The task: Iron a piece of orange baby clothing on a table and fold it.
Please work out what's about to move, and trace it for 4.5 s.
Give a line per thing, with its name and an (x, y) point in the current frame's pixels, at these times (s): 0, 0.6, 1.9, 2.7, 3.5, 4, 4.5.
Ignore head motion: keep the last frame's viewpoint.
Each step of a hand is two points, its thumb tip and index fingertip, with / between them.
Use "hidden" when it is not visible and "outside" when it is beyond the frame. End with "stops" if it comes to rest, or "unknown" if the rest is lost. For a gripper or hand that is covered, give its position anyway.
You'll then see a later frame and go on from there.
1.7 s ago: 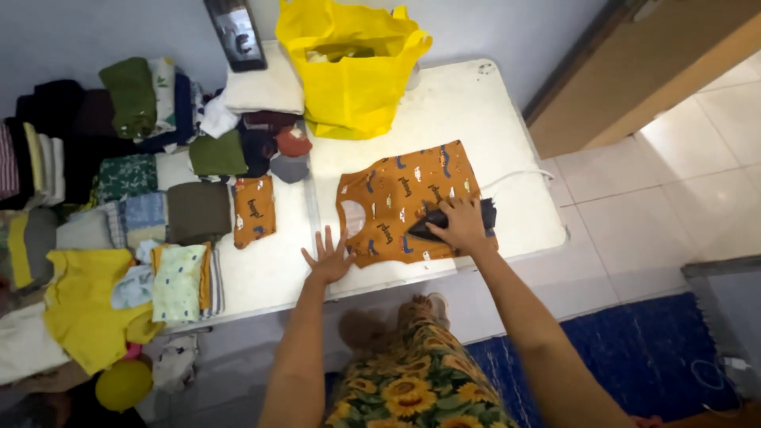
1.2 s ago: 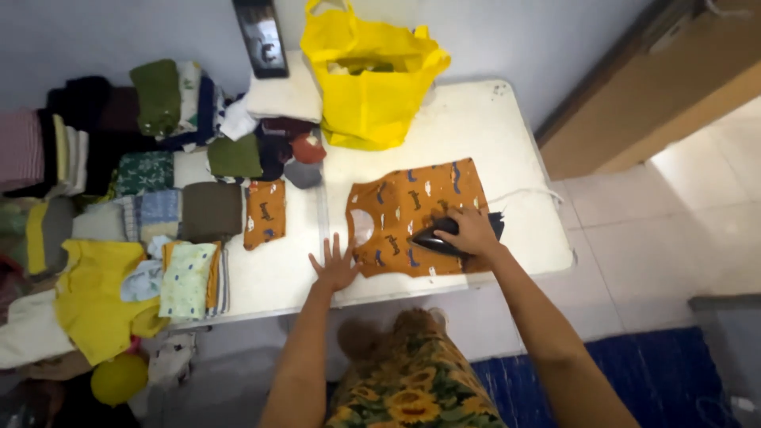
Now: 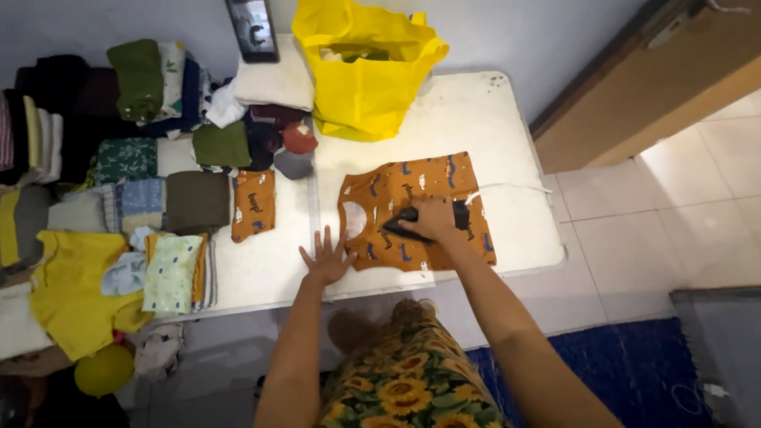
black clothes iron: (426, 221) (432, 230) (515, 168) (520, 174) (522, 178) (514, 183) (514, 183)
orange printed sleeveless baby top: (414, 213) (414, 213) (414, 213) (414, 213) (414, 213) (414, 213) (398, 238)
left hand: (357, 254)/(345, 229) (358, 259)/(346, 228) (344, 270)/(327, 236) (344, 269)/(327, 235) (346, 271)/(325, 235) (340, 271)/(319, 236) (333, 279)/(339, 271)
right hand: (399, 225)/(409, 209) (404, 231)/(416, 214) (545, 154)/(535, 160) (560, 167)/(546, 166) (566, 166)/(550, 163) (555, 171)/(550, 174) (457, 277)/(460, 259)

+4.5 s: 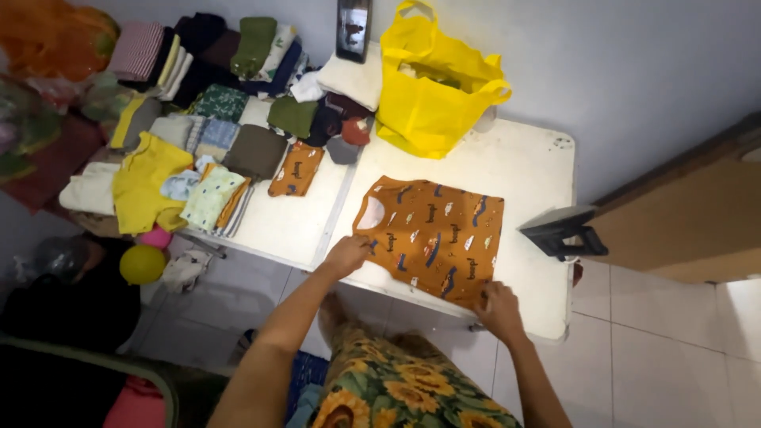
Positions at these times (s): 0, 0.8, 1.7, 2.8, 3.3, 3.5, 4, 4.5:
black clothes iron: (564, 234) (564, 234) (564, 234) (564, 234) (564, 234) (564, 234) (564, 227) (578, 219)
left hand: (363, 256)/(370, 252) (356, 266)/(365, 259) (373, 235)/(371, 230) (368, 239)/(366, 231) (359, 240)/(354, 237) (362, 244)/(355, 236) (361, 240)/(355, 232) (359, 239)/(353, 230)
right hand: (475, 300)/(484, 285) (479, 314)/(481, 310) (490, 263)/(492, 270) (485, 261)/(494, 252) (559, 258)/(580, 263) (578, 250)/(609, 254) (579, 229)/(577, 231) (601, 216)/(608, 219)

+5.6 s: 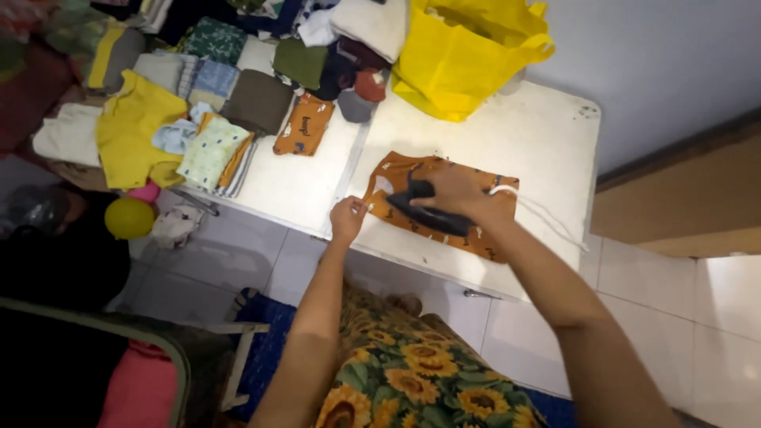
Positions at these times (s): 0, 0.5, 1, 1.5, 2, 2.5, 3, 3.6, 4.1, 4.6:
black clothes iron: (429, 208) (412, 218) (412, 216) (417, 218) (423, 219) stops
right hand: (411, 206)/(419, 187) (387, 218)/(399, 205) (385, 216)/(404, 204) (390, 219)/(406, 208) (395, 220)/(411, 207) (402, 218)/(421, 208) stops

